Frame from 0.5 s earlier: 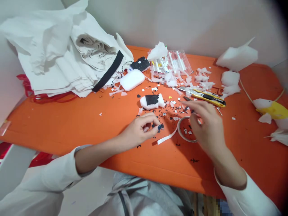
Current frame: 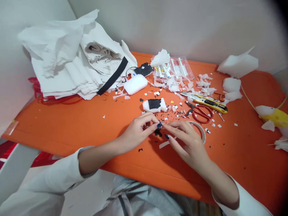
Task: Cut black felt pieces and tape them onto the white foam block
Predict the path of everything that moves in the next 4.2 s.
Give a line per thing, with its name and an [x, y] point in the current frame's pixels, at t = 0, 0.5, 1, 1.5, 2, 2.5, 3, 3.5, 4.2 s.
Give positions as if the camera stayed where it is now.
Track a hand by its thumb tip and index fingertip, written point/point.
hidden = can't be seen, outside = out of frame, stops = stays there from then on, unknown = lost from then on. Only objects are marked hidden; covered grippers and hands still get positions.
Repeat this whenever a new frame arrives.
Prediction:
white foam block with black felt: [154, 105] [154, 105] [154, 105] [154, 105] [154, 105] [156, 106] [166, 119] [167, 121] [168, 121]
small piece of tape: [162, 124] [160, 124] [165, 129] [164, 131] [164, 130] [175, 124] [177, 121] [177, 122] hidden
left hand: [159, 124]/[157, 130] [159, 124]/[154, 127] [162, 130]/[162, 131] [161, 130]/[162, 133] [160, 127]/[164, 128] [155, 114]/[152, 100] [163, 126]/[164, 110] [162, 126]/[166, 113] [165, 130]/[165, 113]
right hand: [169, 136]/[161, 127] [169, 136]/[161, 127] [171, 131]/[169, 130] [168, 133]/[167, 134] [172, 129]/[169, 132] [179, 122]/[177, 125] [180, 122]/[179, 125] [178, 122]/[177, 125] [180, 122]/[176, 121]

